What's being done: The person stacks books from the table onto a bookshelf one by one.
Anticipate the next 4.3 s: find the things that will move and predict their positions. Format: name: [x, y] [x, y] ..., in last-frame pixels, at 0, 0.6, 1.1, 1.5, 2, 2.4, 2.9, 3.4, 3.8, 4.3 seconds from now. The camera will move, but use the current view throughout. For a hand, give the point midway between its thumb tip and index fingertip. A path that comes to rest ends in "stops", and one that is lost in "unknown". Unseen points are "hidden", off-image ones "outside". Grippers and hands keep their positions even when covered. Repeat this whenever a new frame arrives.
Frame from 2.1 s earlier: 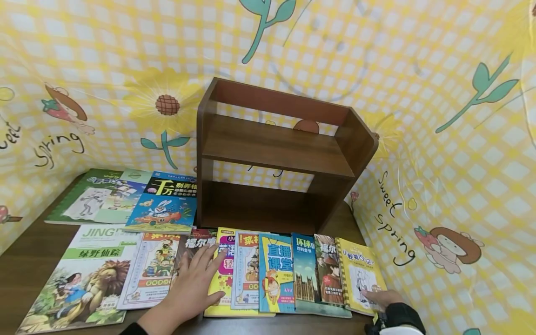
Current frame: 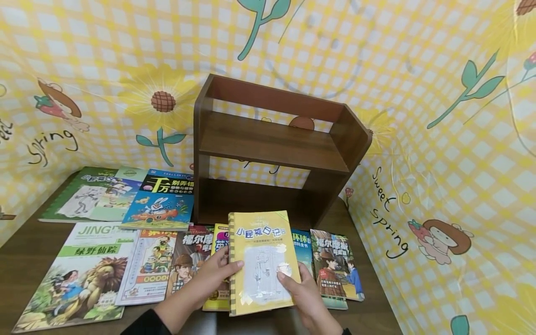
yellow diary book: [262, 262] [249, 268] [248, 277] [254, 274] [256, 270] [255, 244] [256, 231] [252, 221] [253, 203] [261, 181]
left hand: [231, 251] [221, 237] [214, 233] [219, 244] [216, 246] [212, 232] [209, 226] [204, 223] [205, 206] [216, 185]
right hand: [273, 266] [262, 267] [262, 273] [267, 265] [274, 252] [294, 229] [295, 224] [287, 229] [285, 224] [292, 198]

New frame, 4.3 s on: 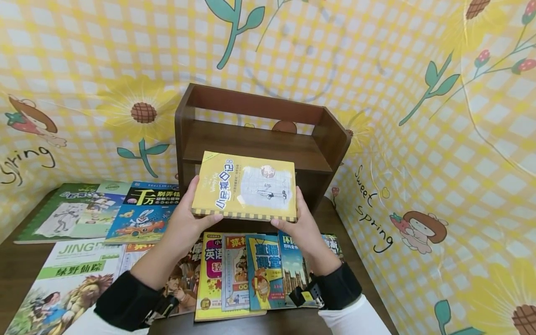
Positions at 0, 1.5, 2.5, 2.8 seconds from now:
yellow diary book: [246, 185] [255, 159] [255, 147] [256, 145]
left hand: [201, 193] [218, 161] [224, 151] [226, 150]
right hand: [278, 200] [281, 168] [278, 156] [274, 158]

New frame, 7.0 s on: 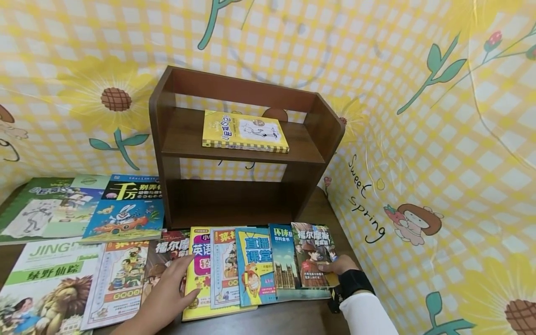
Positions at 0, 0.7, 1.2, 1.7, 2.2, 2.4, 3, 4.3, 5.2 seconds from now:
Sherlock Holmes cartoon book: hidden hidden [314, 257] [298, 264] [269, 269] [251, 273] [235, 276] [219, 247] [217, 238]
left hand: [191, 271] [191, 276] [192, 275] [193, 273] [195, 273] [196, 270] [194, 264] [182, 247] [182, 242]

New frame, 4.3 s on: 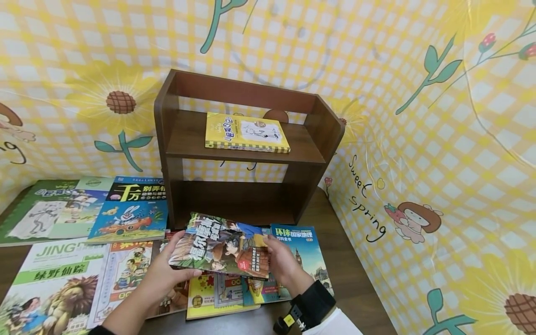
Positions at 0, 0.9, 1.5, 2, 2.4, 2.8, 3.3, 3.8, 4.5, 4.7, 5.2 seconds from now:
Sherlock Holmes cartoon book: [222, 246] [221, 237] [227, 233] [231, 224] [232, 220] [233, 222] [234, 220] [235, 216] [234, 211] [235, 209] [237, 205]
left hand: [187, 246] [186, 241] [190, 238] [196, 231] [199, 227] [201, 227] [201, 226] [203, 223] [202, 219] [205, 218] [208, 214]
right hand: [258, 236] [249, 243] [251, 239] [250, 229] [248, 225] [251, 226] [249, 225] [250, 224] [249, 218] [249, 216] [253, 211]

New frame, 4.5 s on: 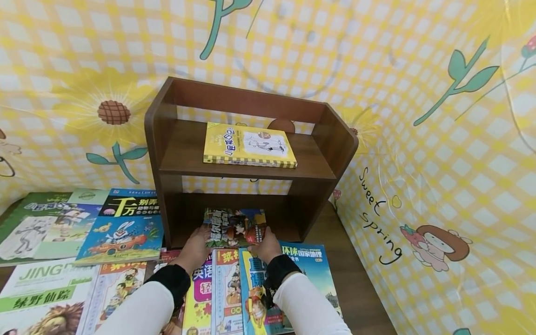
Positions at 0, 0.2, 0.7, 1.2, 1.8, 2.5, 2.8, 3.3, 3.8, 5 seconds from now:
Sherlock Holmes cartoon book: [235, 228] [236, 226] [239, 221] [240, 217] [241, 217] [236, 223] stops
blue geography encyclopedia with Big Ben cover: [312, 274] [312, 274] [312, 274] [312, 274] [312, 274] [312, 274] [312, 274] [312, 274] [312, 274] [308, 293]
left hand: [201, 236] [204, 235] [207, 231] [209, 228] [208, 227] [186, 244] [179, 258] [176, 274] [170, 279] [173, 284]
right hand: [251, 235] [251, 233] [255, 227] [258, 226] [260, 226] [288, 246] [300, 265] [320, 289] [311, 302] [313, 302]

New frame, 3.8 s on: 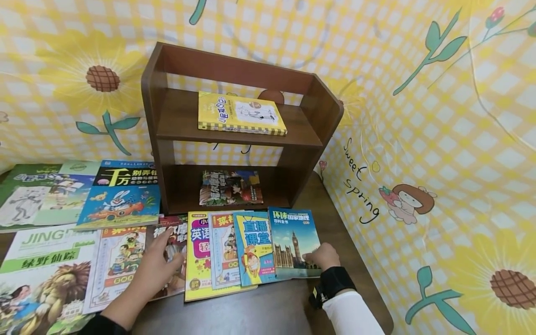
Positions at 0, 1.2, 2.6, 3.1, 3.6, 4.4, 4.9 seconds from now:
blue geography encyclopedia with Big Ben cover: [295, 243] [296, 243] [248, 258] [232, 258] [229, 253] [224, 243] [217, 221]
left hand: [171, 239] [174, 243] [189, 244] [185, 244] [183, 242] [177, 235] [171, 227]
right hand: [299, 256] [301, 257] [268, 241] [252, 235] [248, 229] [259, 214] [251, 227]

